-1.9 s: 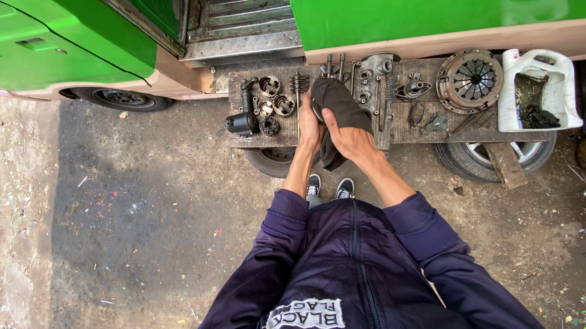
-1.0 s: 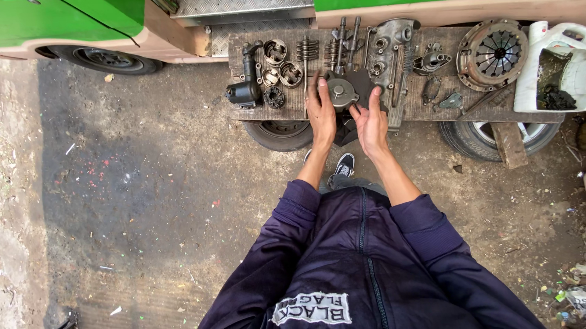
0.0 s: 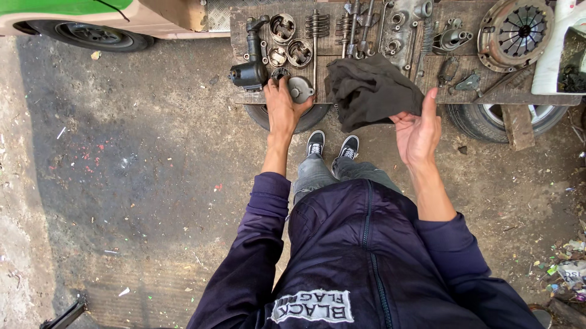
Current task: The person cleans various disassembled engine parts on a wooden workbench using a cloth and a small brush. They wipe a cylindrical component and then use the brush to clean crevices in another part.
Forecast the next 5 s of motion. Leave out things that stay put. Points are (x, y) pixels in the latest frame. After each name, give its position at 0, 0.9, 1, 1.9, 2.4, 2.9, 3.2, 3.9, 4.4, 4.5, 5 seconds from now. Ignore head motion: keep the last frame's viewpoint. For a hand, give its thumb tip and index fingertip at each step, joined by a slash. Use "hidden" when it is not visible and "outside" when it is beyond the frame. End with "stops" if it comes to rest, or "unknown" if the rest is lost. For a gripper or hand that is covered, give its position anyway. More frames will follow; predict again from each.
dark cloth rag: (370, 91) (347, 75) (349, 73) (342, 84) (330, 117) (335, 120) (341, 121) (283, 140) (264, 128) (268, 119) hidden
round silver metal cover: (299, 90) (306, 80) (309, 79) (312, 79) (330, 61) (331, 68) (322, 70) (330, 49) stops
left hand: (312, 100)/(286, 75) (309, 97)/(299, 68) (309, 97)/(300, 67) (312, 98)/(306, 70) (330, 78)/(325, 47) (326, 83)/(328, 51) (324, 87)/(317, 71) (283, 150)/(260, 144) (271, 168)/(259, 162) (274, 166)/(263, 160) (284, 133)/(280, 134)
right hand: (436, 95)/(400, 98) (341, 84)/(349, 68) (334, 93)/(347, 71) (344, 98)/(351, 81) (343, 118)/(351, 112) (349, 121)/(354, 118) (358, 120)/(362, 114) (291, 137)/(292, 132) (267, 125)/(278, 117) (270, 120)/(279, 108) (366, 89)/(363, 84)

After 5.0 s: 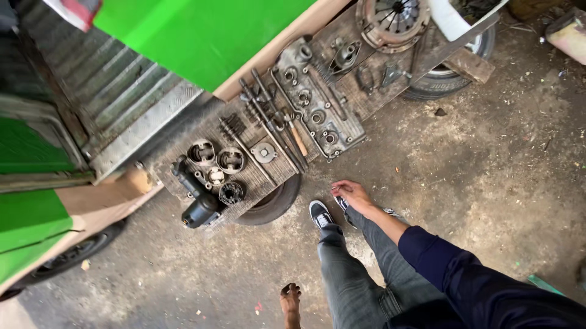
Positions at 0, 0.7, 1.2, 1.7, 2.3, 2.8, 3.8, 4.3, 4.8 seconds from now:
three-lobed metal part: (393, 74) (393, 74) (408, 110) (402, 115) (396, 120) (361, 143) (307, 203) (303, 196) (302, 208)
left hand: (293, 273)/(291, 273) (394, 137)/(386, 130) (398, 129)/(382, 114) (395, 121)/(385, 121) (395, 123)/(383, 128) (360, 145)/(353, 147) (300, 204)/(297, 204) (277, 214)/(293, 189) (274, 219)/(287, 195)
right hand: (337, 190)/(332, 187) (402, 135)/(396, 132) (404, 124)/(412, 107) (392, 133)/(406, 111) (393, 134)/(400, 110) (367, 154)/(362, 131) (314, 205)/(311, 194) (318, 200)/(314, 194) (319, 217)/(309, 195)

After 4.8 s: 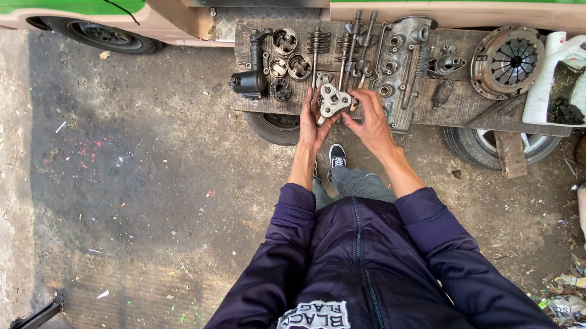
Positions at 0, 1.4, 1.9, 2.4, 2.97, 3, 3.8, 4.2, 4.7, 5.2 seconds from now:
left hand: (307, 90)/(328, 81) (318, 127)/(301, 113) (312, 117)/(304, 114) (307, 109)/(306, 110) (327, 132)/(324, 134) (330, 132)/(327, 135) (340, 123)/(340, 126) (342, 121)/(342, 124) (344, 126)/(347, 129) (399, 105)/(396, 103)
right hand: (342, 117)/(352, 91) (336, 128)/(332, 128) (330, 127)/(329, 125) (318, 114)/(316, 112) (347, 130)/(347, 133) (348, 132)/(349, 135) (348, 125)/(351, 127) (344, 126)/(343, 129) (347, 125)/(349, 122) (432, 120)/(434, 117)

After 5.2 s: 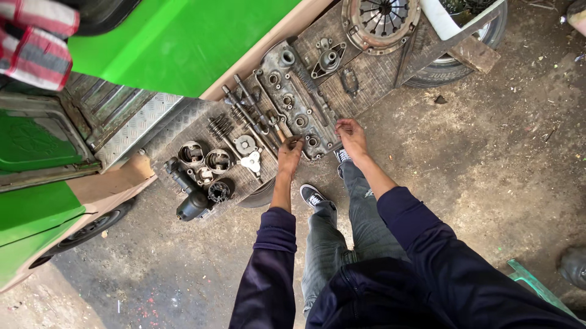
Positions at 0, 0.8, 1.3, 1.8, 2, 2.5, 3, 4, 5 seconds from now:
small dark cylindrical solenoid: (349, 81) (339, 88) (347, 96) (276, 150) (255, 166) (242, 191) (238, 172) (254, 102) (248, 114)
small wooden-handled brush: (278, 132) (278, 132) (278, 132) (278, 132) (278, 132) (273, 138) (282, 139) (329, 66) (318, 87)
left hand: (302, 141)/(300, 138) (351, 91)/(318, 94) (354, 96)/(345, 109) (285, 151)/(284, 152) (261, 167)/(260, 169) (244, 196)/(247, 197) (243, 178)/(243, 171) (270, 109)/(245, 104) (268, 119)/(232, 115)
right hand: (338, 130)/(338, 126) (353, 103)/(352, 95) (359, 103)/(355, 95) (291, 134)/(286, 134) (276, 151)/(277, 148) (276, 144)/(279, 148) (283, 141)/(289, 143) (335, 68)/(327, 64) (323, 83)/(318, 86)

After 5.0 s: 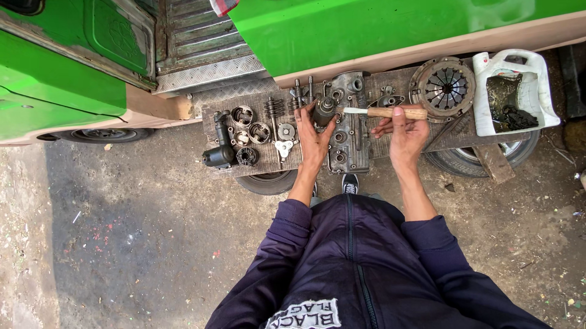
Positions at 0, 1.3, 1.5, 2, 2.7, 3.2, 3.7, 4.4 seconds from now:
small dark cylindrical solenoid: (325, 109) (313, 110) (314, 110) (315, 111) (313, 125) (312, 125) (314, 127) (314, 131)
small wooden-handled brush: (387, 112) (375, 106) (391, 107) (408, 105) (391, 98) (378, 93) (382, 91) (359, 105)
left hand: (335, 121)/(313, 105) (329, 120)/(303, 106) (327, 118)/(303, 105) (326, 116)/(299, 101) (291, 114)/(299, 105) (289, 113)/(300, 105) stops
right hand: (394, 109)/(388, 112) (362, 101)/(366, 108) (374, 99)/(376, 107) (393, 96)/(397, 96) (374, 97)/(372, 97) (357, 94)/(355, 96) (355, 97)/(354, 98) (346, 101)/(345, 102)

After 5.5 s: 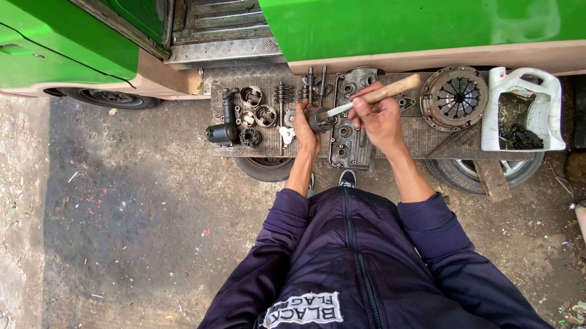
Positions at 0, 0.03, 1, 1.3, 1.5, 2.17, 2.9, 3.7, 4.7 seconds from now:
small dark cylindrical solenoid: (320, 120) (320, 119) (316, 113) (319, 117) (324, 115) (320, 110) (321, 110) stops
small wooden-handled brush: (375, 96) (370, 96) (380, 102) (387, 100) (393, 100) (392, 99) (397, 103) (393, 101) (382, 109)
left hand: (300, 103)/(311, 100) (300, 103)/(311, 100) (291, 104)/(303, 98) (299, 104)/(313, 103) (302, 103)/(316, 102) (301, 102)/(325, 107) (303, 100)/(313, 95) (307, 92)/(333, 103) (312, 97)/(319, 91)
right hand: (360, 92)/(358, 94) (359, 91)/(357, 94) (369, 99)/(366, 102) (371, 95)/(369, 102) (373, 96)/(372, 102) (367, 98)/(368, 101) (376, 98)/(376, 97) (377, 96)/(373, 97) (369, 104)/(368, 106)

